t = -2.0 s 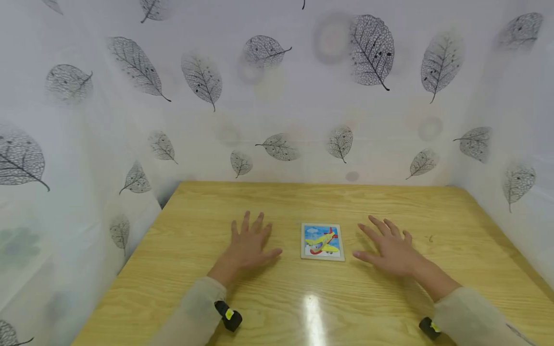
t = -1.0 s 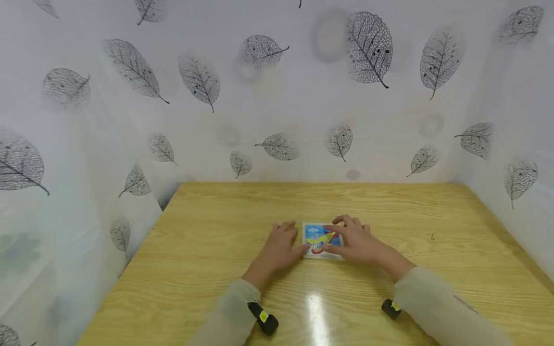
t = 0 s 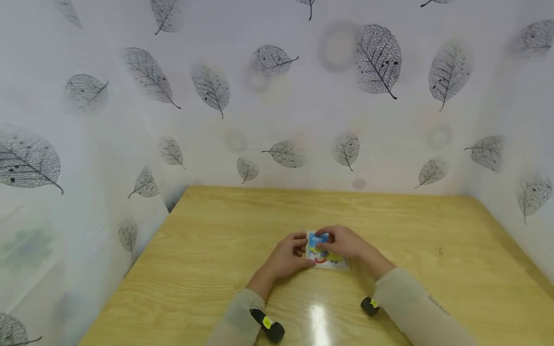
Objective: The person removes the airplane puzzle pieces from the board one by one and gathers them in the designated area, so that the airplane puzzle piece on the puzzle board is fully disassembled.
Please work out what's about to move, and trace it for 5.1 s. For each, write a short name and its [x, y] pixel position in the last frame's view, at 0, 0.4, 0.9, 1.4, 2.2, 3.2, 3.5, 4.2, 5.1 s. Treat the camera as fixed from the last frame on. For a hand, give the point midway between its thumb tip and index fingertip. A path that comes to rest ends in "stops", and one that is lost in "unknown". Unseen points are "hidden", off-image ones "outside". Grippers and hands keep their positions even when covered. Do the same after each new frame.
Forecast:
blue sky corner puzzle piece with cloud: [316, 240] [316, 239] [317, 238] [320, 238] [343, 234] [353, 235] [352, 236] hidden [355, 235]
right hand: [315, 241] [315, 242] [316, 240] [319, 236] [341, 235] [355, 234] [354, 231] [335, 233] [318, 240]

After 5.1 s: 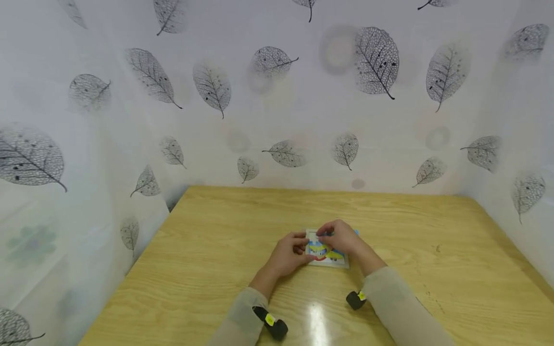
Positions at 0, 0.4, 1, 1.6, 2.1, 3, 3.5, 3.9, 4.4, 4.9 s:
blue sky edge puzzle piece: [326, 237] [326, 238] [325, 235] [327, 235] [343, 231] [368, 230] [369, 233] [368, 235] hidden hidden
right hand: [318, 238] [319, 237] [323, 232] [329, 232] [346, 227] [365, 229] [367, 233] [367, 228] [354, 230] [338, 234]

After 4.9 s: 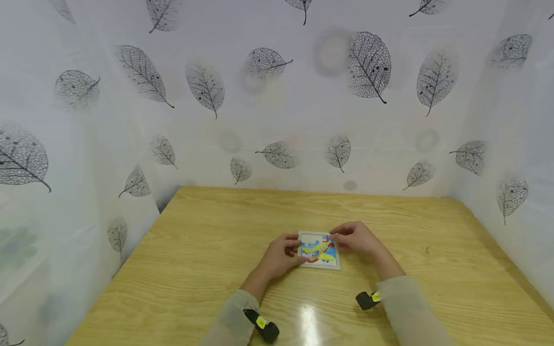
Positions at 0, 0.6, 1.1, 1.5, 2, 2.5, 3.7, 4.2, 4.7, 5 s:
airplane tail corner puzzle piece: [329, 239] [330, 240] [332, 239] [333, 235] [335, 238] [345, 235] [375, 231] [380, 233] stops
right hand: [330, 236] [322, 244] [324, 243] [325, 236] [332, 236] [346, 231] [375, 227] [380, 229] stops

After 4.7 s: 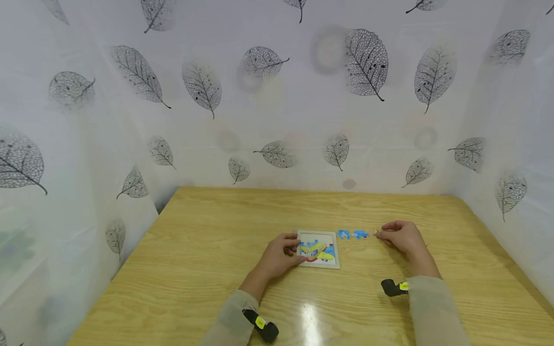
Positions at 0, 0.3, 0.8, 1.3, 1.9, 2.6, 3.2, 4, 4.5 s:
blue and yellow wingtip puzzle piece: [306, 249] [306, 249] [306, 249] [306, 249] [306, 249] [306, 249] [308, 246] [324, 241] [341, 235]
right hand: [379, 233] [379, 230] [366, 223] [344, 225] [319, 235] [308, 245] [312, 244] [328, 236] [344, 232]

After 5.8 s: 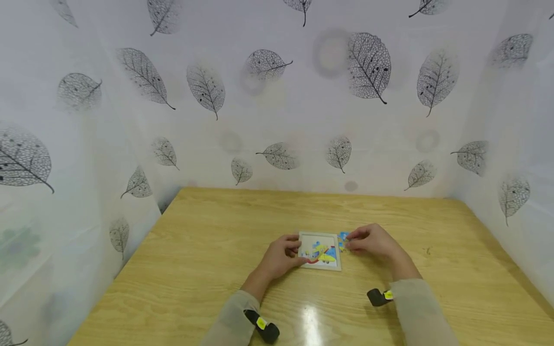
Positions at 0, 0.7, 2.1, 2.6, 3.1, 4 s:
yellow fuselage puzzle piece: [319, 250] [319, 250] [325, 246] [333, 242] [349, 241] [365, 247]
right hand: [346, 243] [327, 244] [326, 243] [337, 241] [352, 239] [368, 248]

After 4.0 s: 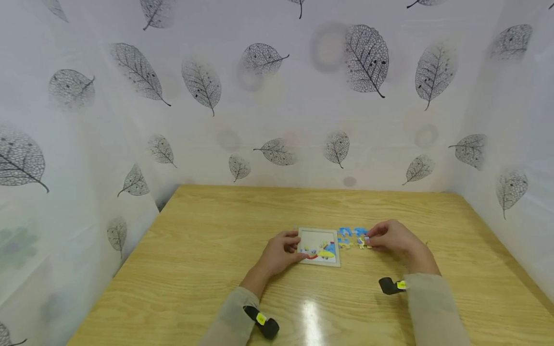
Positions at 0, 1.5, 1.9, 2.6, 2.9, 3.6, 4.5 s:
blue puzzle piece with red and yellow edge: [330, 248] [330, 248] [329, 248] [330, 247] [330, 246] [348, 242] [375, 242]
right hand: [366, 243] [338, 243] [331, 246] [331, 244] [332, 244] [350, 240] [373, 239]

